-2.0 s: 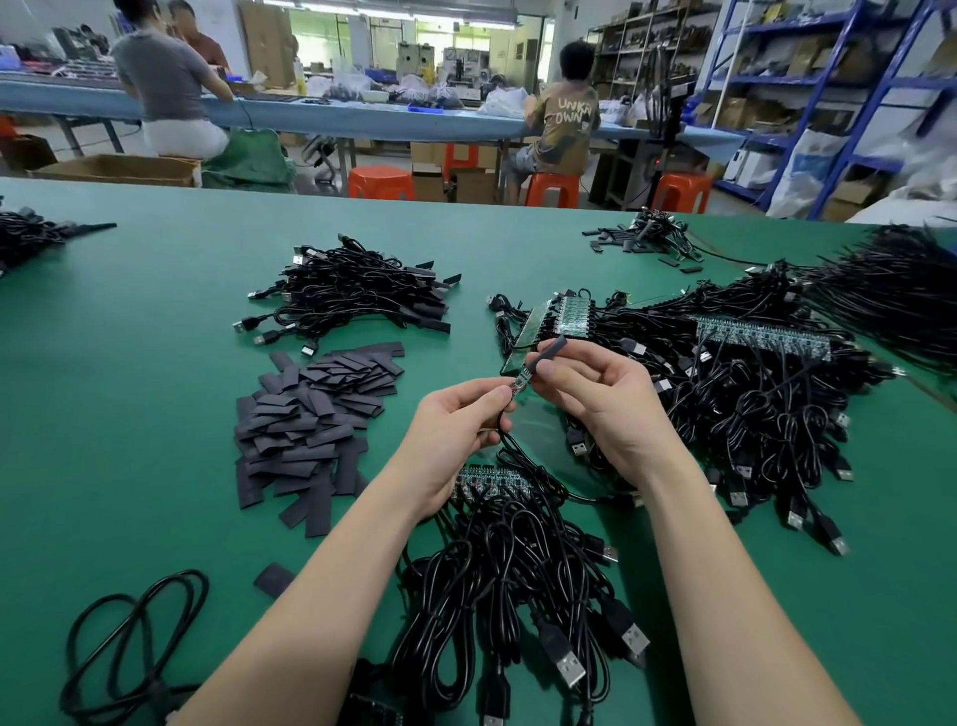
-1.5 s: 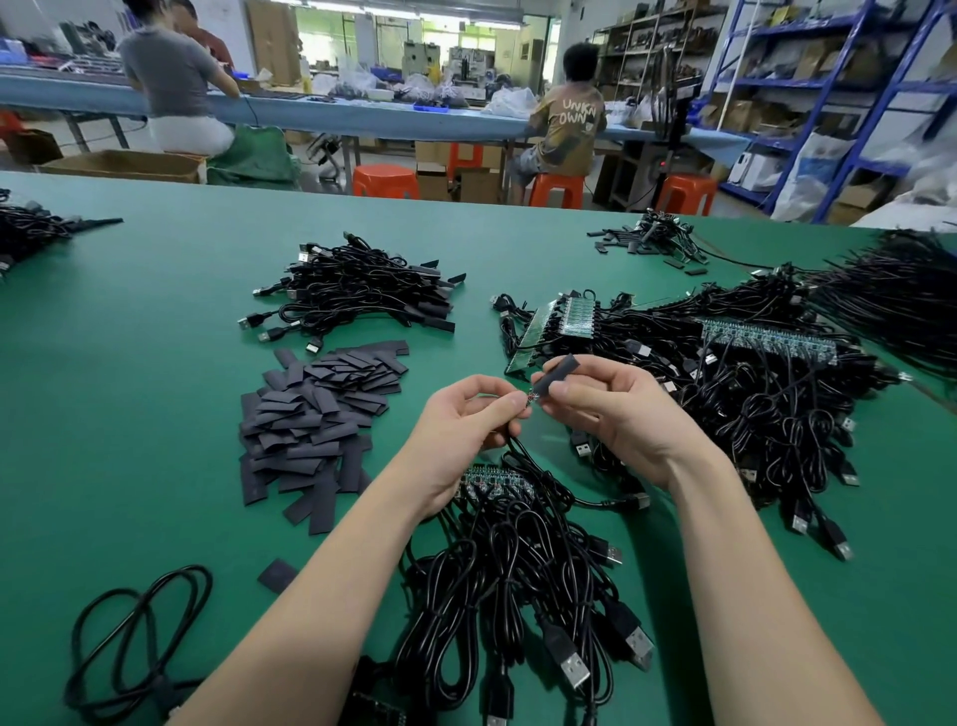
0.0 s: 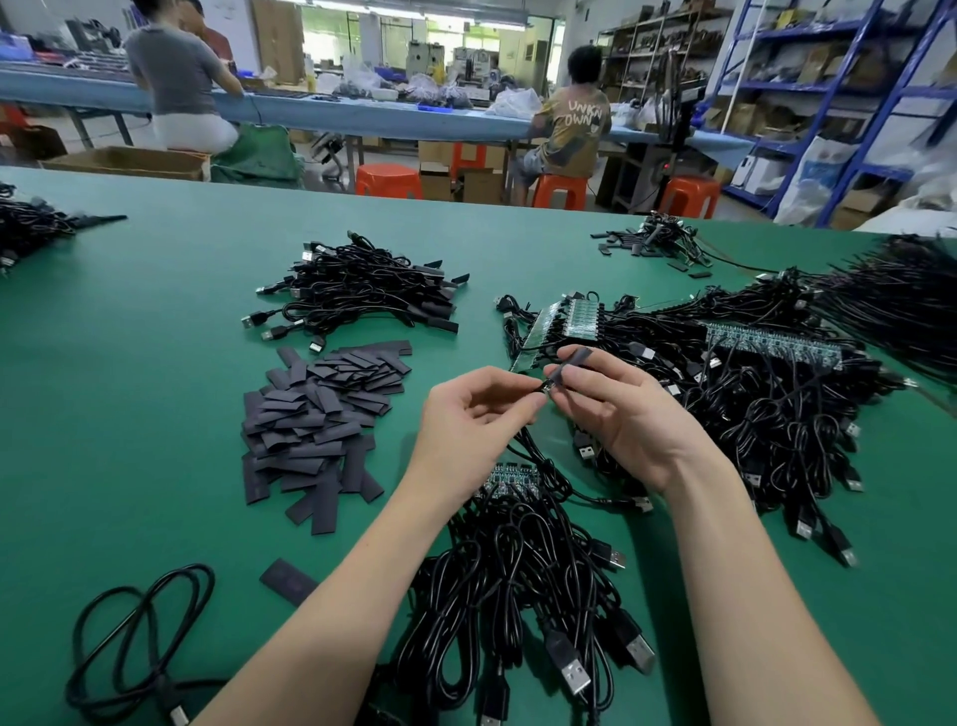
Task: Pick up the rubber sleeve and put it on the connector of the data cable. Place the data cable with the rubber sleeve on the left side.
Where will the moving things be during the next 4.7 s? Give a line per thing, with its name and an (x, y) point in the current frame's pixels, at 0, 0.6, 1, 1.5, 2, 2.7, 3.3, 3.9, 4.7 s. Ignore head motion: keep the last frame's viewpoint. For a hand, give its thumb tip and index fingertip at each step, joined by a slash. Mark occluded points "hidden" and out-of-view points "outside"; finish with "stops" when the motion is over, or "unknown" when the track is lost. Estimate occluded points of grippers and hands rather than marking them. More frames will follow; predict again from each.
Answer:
dark grey rubber sleeve: (570, 365) (558, 373) (544, 360) (542, 359) (536, 358) (545, 347) (581, 317) (525, 313) (455, 310)
black USB data cable: (544, 467) (544, 469) (540, 464) (540, 465) (541, 461) (535, 452) (501, 370) (449, 319) (388, 301)
left hand: (543, 400)/(544, 386) (541, 404)/(534, 392) (534, 398)/(524, 387) (536, 398)/(520, 388) (531, 397)/(518, 390) (533, 393)/(519, 381) (511, 370)/(492, 341) (453, 318)/(453, 314) (389, 307)/(364, 310)
right hand: (566, 374)/(555, 354) (554, 384)/(545, 371) (542, 372)/(540, 337) (535, 378)/(539, 338) (530, 375)/(536, 337) (538, 362)/(547, 324) (577, 317)/(587, 306) (470, 401)/(467, 402) (473, 397)/(468, 405)

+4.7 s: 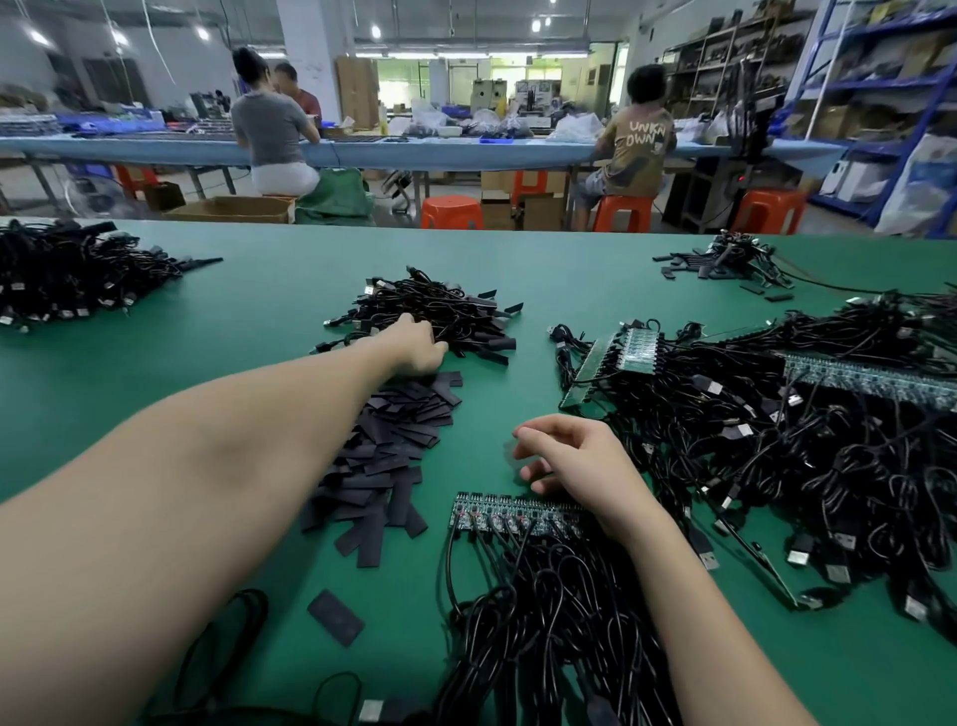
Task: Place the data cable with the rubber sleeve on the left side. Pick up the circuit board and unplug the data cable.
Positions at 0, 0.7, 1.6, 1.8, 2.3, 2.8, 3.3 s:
green circuit board with attached cables: (516, 515) (516, 515) (555, 473) (547, 466) (549, 465) (547, 465) hidden
black USB data cable: hidden hidden hidden hidden hidden (580, 543) (647, 519)
left hand: (442, 338)/(419, 341) (512, 348)/(503, 352) (553, 399)/(558, 466) (540, 385)/(530, 465) (552, 374)/(515, 460) (547, 364)/(530, 461) (568, 444)/(539, 490)
right hand: (520, 432)/(515, 441) (520, 433)/(518, 442) (545, 449)/(556, 442) (539, 463)/(541, 459) (533, 461)/(557, 458) (548, 451)/(544, 440) (635, 354)/(621, 353)

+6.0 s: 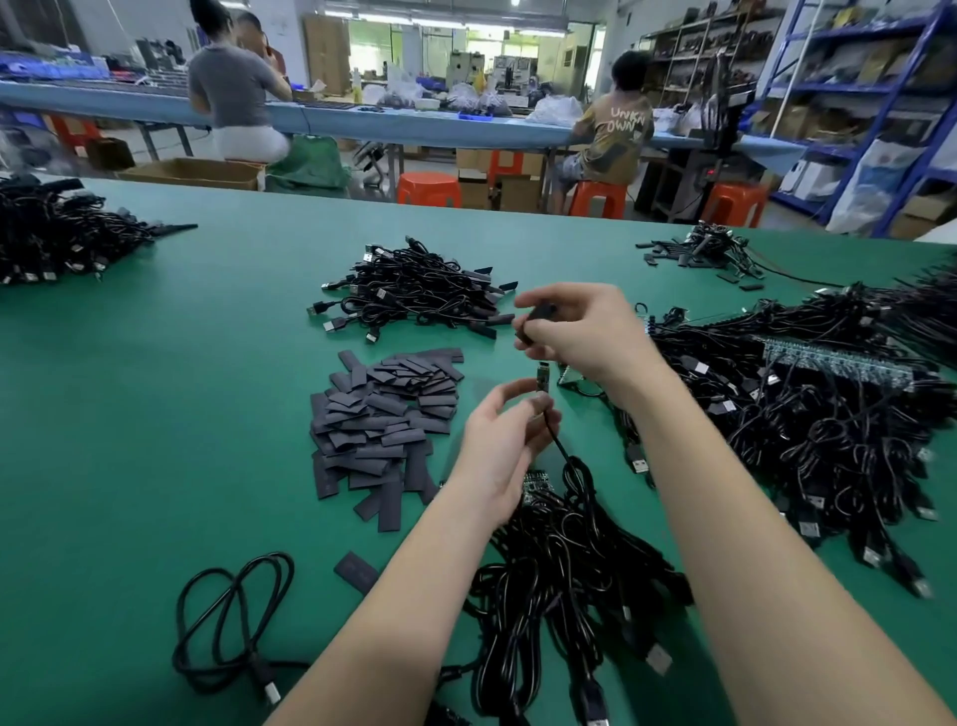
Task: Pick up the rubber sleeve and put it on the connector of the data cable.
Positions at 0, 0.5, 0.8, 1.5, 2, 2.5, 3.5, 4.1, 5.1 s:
black USB data cable: (580, 482) (569, 485) (559, 482) (552, 485) (550, 489) (551, 489) (565, 490) stops
dark grey rubber sleeve: (537, 319) (587, 375) (603, 358) (611, 360) (620, 380) (612, 380) (603, 389) (596, 380) (584, 379)
left hand: (544, 402)/(542, 388) (556, 399)/(564, 389) (559, 399)/(567, 390) (565, 406)/(575, 398) (572, 414)/(581, 407) (576, 411)/(581, 410) (586, 422)/(577, 413) (585, 414)/(577, 410) (577, 410)/(562, 403)
right hand: (534, 331)/(517, 313) (578, 377)/(572, 363) (590, 366)/(587, 352) (599, 366)/(598, 353) (617, 390)/(608, 368) (606, 383)/(596, 374) (596, 391)/(585, 387) (586, 383)/(590, 354) (578, 387)/(576, 357)

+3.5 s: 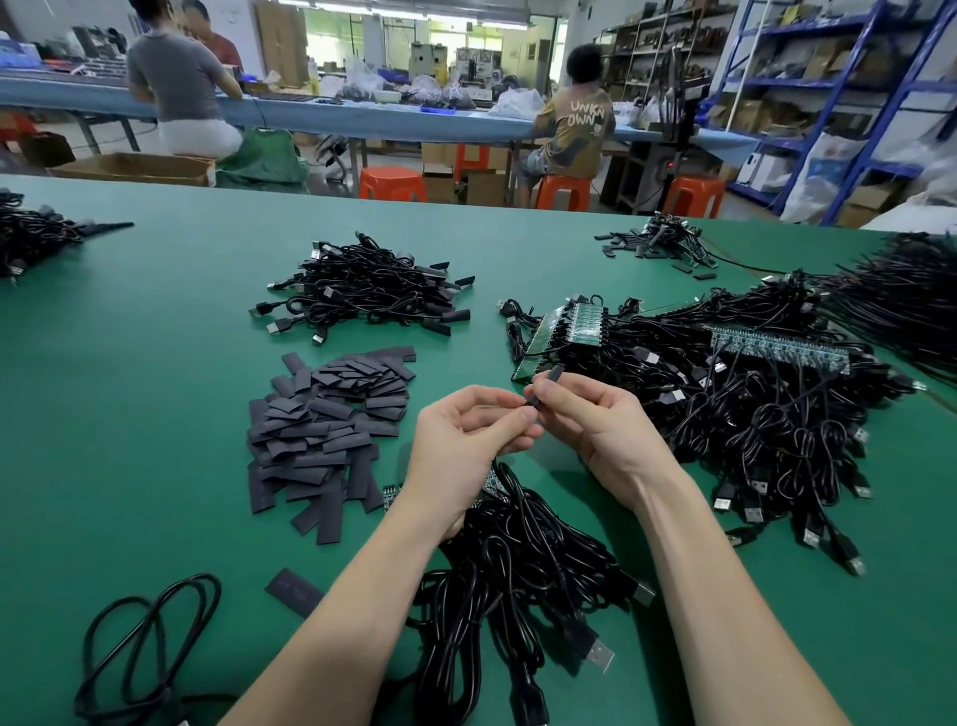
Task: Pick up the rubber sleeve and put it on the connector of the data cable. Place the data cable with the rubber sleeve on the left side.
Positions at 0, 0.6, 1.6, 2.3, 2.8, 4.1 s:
green circuit board with attached cables: (446, 491) (446, 491) (446, 491) (446, 491) (446, 491) (503, 464)
black USB data cable: (513, 488) (516, 484) (515, 484) (566, 454) (466, 245) hidden
dark grey rubber sleeve: (547, 383) (541, 375) (529, 374) (581, 343) (510, 233) hidden
left hand: (532, 417)/(523, 409) (531, 410)/(523, 406) (522, 406)/(508, 400) (562, 415)/(559, 408) (458, 243)/(471, 235) (493, 381)/(469, 446)
right hand: (540, 386)/(530, 383) (531, 378)/(535, 348) (522, 382)/(521, 352) (586, 329)/(590, 324) (519, 384)/(515, 384) (501, 447)/(493, 444)

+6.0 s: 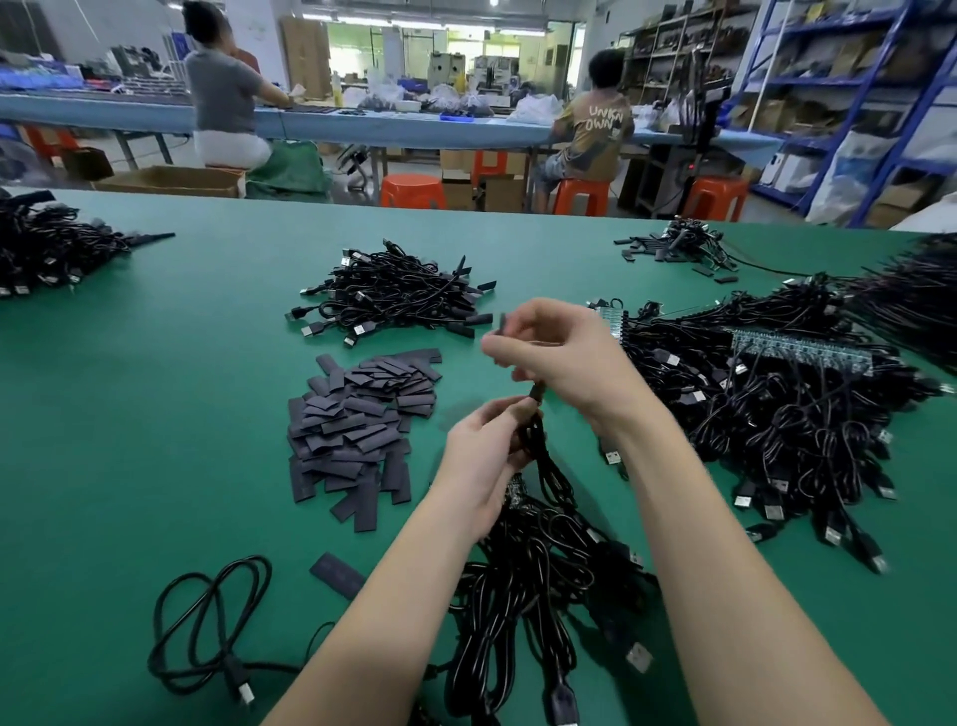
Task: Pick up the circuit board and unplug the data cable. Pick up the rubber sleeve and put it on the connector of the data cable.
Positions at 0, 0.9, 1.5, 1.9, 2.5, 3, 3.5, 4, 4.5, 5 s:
dark grey rubber sleeve: (501, 325) (592, 350) (602, 369) (584, 382) (581, 383) (588, 386) (571, 392) (578, 392) (582, 393) (583, 399)
left hand: (529, 407)/(535, 400) (545, 404)/(552, 401) (554, 415)/(564, 412) (552, 414)/(561, 412) (567, 418)/(565, 417) (570, 421)/(563, 411) (560, 425)/(551, 417) (564, 422)/(559, 419) stops
right hand: (484, 347)/(502, 341) (574, 359)/(579, 345) (593, 379)/(589, 366) (573, 392)/(573, 376) (577, 384)/(568, 383) (580, 387)/(573, 389) (562, 402)/(553, 395) (569, 391)/(559, 401) (569, 399)/(562, 397) (579, 407)/(567, 398)

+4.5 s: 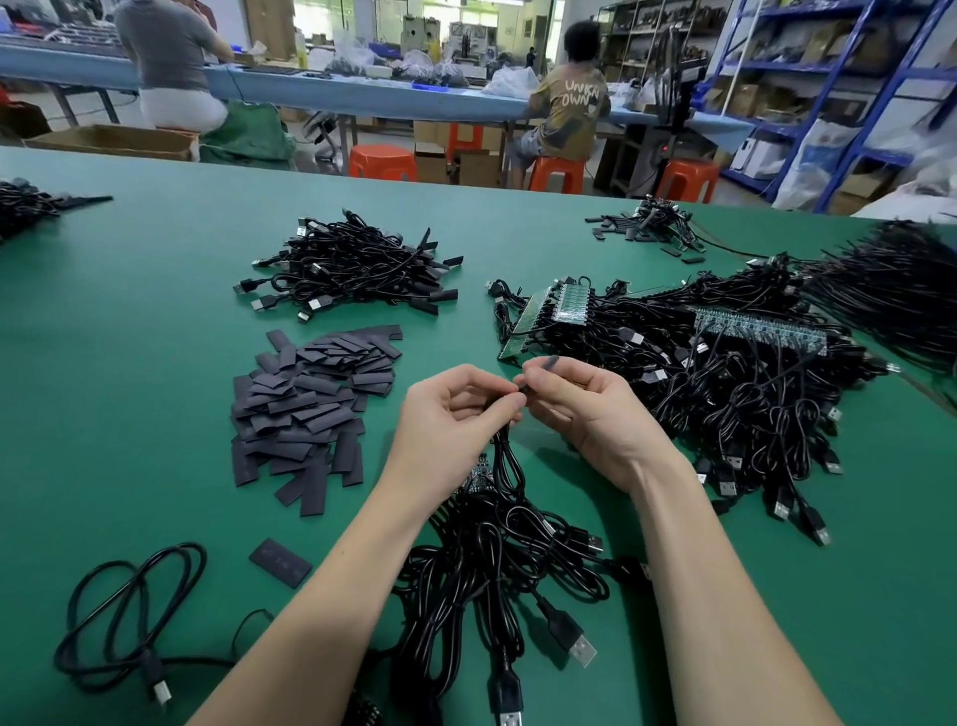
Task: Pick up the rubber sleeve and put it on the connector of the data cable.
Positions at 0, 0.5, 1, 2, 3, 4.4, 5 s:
dark grey rubber sleeve: (541, 370) (543, 376) (542, 379) (545, 374) (535, 371) (515, 370) (513, 368)
left hand: (522, 401)/(518, 395) (517, 397)/(519, 396) (514, 398)/(518, 398) (516, 393)/(517, 390) (512, 396)/(513, 393) (504, 398)/(502, 400) (500, 398)/(501, 389)
right hand: (528, 377)/(521, 374) (538, 385)/(526, 375) (531, 391)/(522, 378) (537, 381)/(528, 373) (529, 380)/(518, 368) (512, 369)/(516, 347) (510, 364)/(512, 346)

